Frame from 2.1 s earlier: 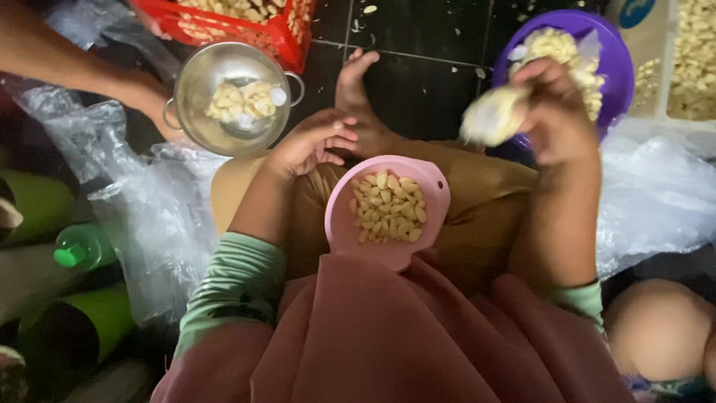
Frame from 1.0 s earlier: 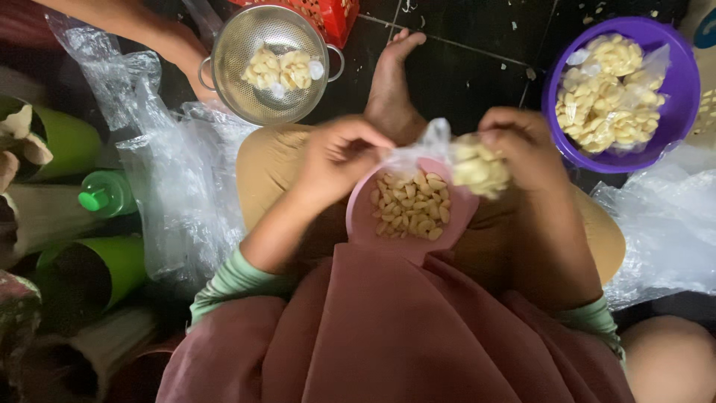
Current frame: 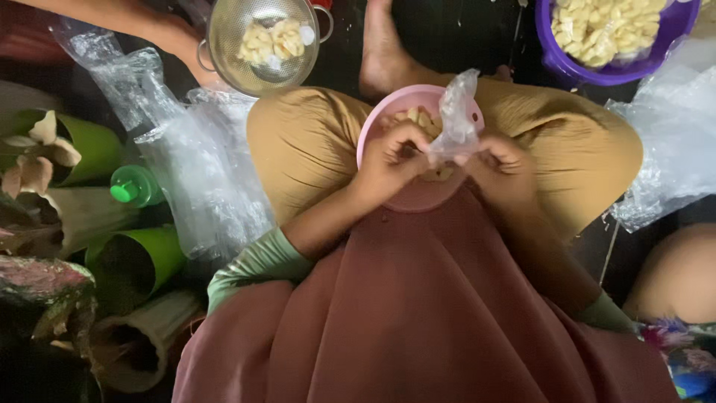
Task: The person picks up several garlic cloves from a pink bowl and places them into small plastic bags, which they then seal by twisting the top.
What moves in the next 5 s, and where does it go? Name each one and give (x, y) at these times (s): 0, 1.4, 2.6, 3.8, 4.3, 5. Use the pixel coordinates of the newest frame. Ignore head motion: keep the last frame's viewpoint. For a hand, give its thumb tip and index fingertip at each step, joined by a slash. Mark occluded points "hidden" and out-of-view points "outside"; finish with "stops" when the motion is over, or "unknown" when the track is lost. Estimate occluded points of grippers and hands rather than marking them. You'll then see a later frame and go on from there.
clear plastic bag of garlic cloves: (452, 140) (440, 140) (596, 150) (417, 160) (369, 53) (209, 153)
left hand: (436, 162)/(428, 155) (434, 177)/(440, 106) (344, 112)/(334, 85) (412, 153)/(405, 147) (359, 159)/(339, 109) (235, 175)/(215, 159)
right hand: (456, 165)/(463, 163) (488, 135)/(512, 134) (615, 159)/(644, 113) (494, 158)/(508, 158) (610, 115)/(585, 87) (626, 23)/(639, 7)

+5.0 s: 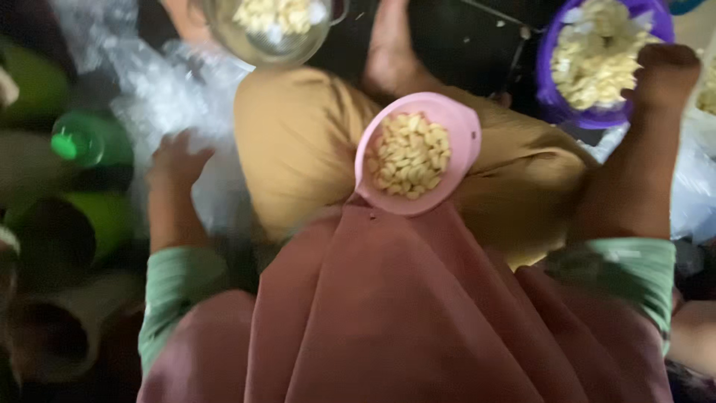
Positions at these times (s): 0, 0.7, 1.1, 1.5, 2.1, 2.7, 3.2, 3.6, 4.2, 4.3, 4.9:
clear plastic bag of garlic cloves: hidden (582, 54) (601, 24) (423, 177) (419, 177) (413, 175) (415, 172) (417, 168) (422, 164) (423, 167) (437, 165)
left hand: (217, 152)/(194, 131) (163, 144)/(101, 92) (312, 110)/(314, 86) (438, 167)/(439, 147) (421, 168)/(423, 156) (415, 155)/(415, 155) (421, 165)/(422, 143) (417, 168)/(427, 141) (440, 155)/(439, 154) (433, 142)/(434, 133) (433, 152)/(434, 143)
right hand: (612, 83)/(627, 72) (567, 47)/(580, 41) (601, 58)/(614, 42) (449, 161)/(451, 136) (440, 167)/(437, 156) (428, 165)/(432, 162) (425, 166)/(437, 167) (466, 174)/(471, 178) (421, 180)/(427, 153) (430, 173)/(430, 155) (453, 154)/(452, 147)

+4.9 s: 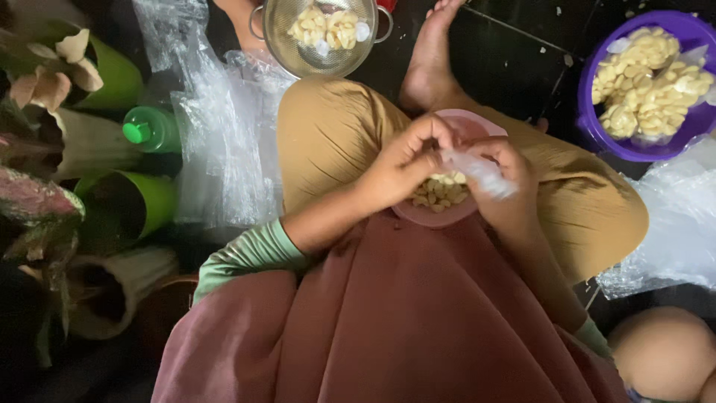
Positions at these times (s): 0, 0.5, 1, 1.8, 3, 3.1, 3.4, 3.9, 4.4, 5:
clear plastic bag of garlic cloves: (456, 171) (457, 167) (462, 165) (467, 177) (477, 173) (478, 158) (462, 123) (570, 177) (513, 184) (464, 168)
left hand: (453, 157)/(454, 148) (466, 150)/(467, 152) (469, 162)/(462, 166) (470, 162)/(470, 160) (482, 196)/(492, 191) (491, 175)/(502, 162) (468, 113)/(495, 111) (379, 103)/(384, 94) (465, 187)/(477, 149) (449, 156)/(451, 142)
right hand: (474, 162)/(473, 155) (479, 161)/(471, 171) (492, 165)/(486, 167) (504, 161)/(512, 165) (547, 146)/(549, 159) (616, 124)/(592, 141) (521, 170)/(473, 123) (605, 195)/(611, 162) (503, 200)/(536, 168) (480, 186)/(493, 165)

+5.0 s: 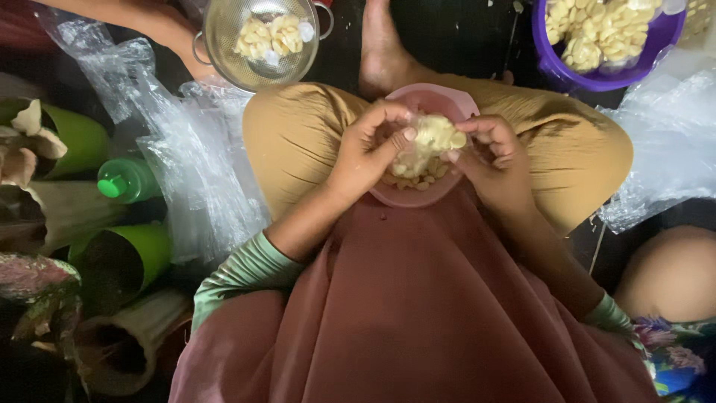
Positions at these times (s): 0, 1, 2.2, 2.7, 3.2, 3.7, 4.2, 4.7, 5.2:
clear plastic bag of garlic cloves: hidden hidden hidden hidden (581, 36) (474, 103) (427, 176) (421, 175) (429, 165)
left hand: (412, 134)/(411, 120) (416, 145)/(417, 146) (176, 144)/(128, 113) unknown
right hand: (452, 156)/(459, 132) (506, 150)/(509, 149) unknown

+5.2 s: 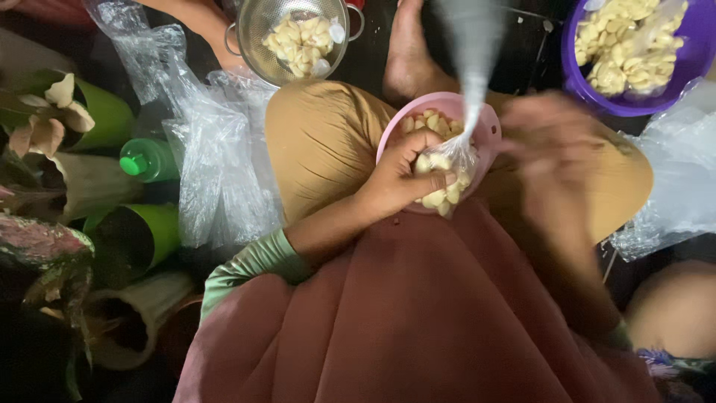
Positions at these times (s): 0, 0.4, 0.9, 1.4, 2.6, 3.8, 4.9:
clear plastic bag of garlic cloves: (445, 174) (452, 178) (461, 180) (478, 157) (468, 157) (474, 117) (463, 158)
left hand: (455, 183)/(445, 166) (460, 185)/(450, 172) (458, 186)/(451, 170) (445, 168)/(448, 167) (460, 118)/(464, 126) (492, 115)/(491, 106) (466, 174)/(472, 138)
right hand: (550, 159)/(541, 115) (572, 127)/(559, 112) (601, 108)/(600, 116) (534, 134)/(536, 126) (556, 143)/(548, 134) (503, 153)/(470, 151) (446, 184)/(471, 133)

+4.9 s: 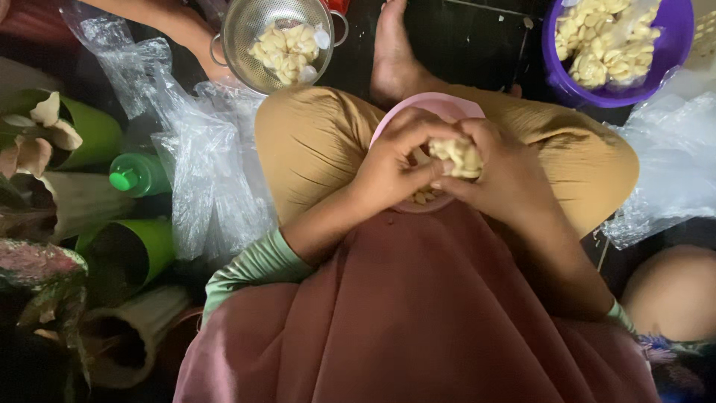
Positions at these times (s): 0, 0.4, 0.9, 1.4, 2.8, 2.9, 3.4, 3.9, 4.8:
clear plastic bag of garlic cloves: (454, 157) (444, 147) (449, 140) (442, 154) (216, 175) (220, 164) (213, 182) (221, 171) (221, 171)
clear plastic bag of garlic cloves: (626, 49) (626, 49) (626, 49) (626, 49) (626, 49) (626, 49) (626, 49) (626, 49) (664, 17)
left hand: (457, 172)/(461, 137) (435, 149)/(429, 119) (424, 141)/(422, 140) (439, 148)/(431, 150) (190, 147)/(156, 137) (197, 162)/(163, 150) (179, 173)/(174, 185) (265, 157)/(261, 150) (337, 150)/(314, 121)
right hand: (438, 183)/(461, 132) (470, 162)/(474, 136) (482, 146)/(477, 136) (492, 160)/(506, 158) (412, 182)/(422, 186) (409, 176)/(420, 180) (429, 163)/(411, 152) (665, 12)/(658, 28) outside

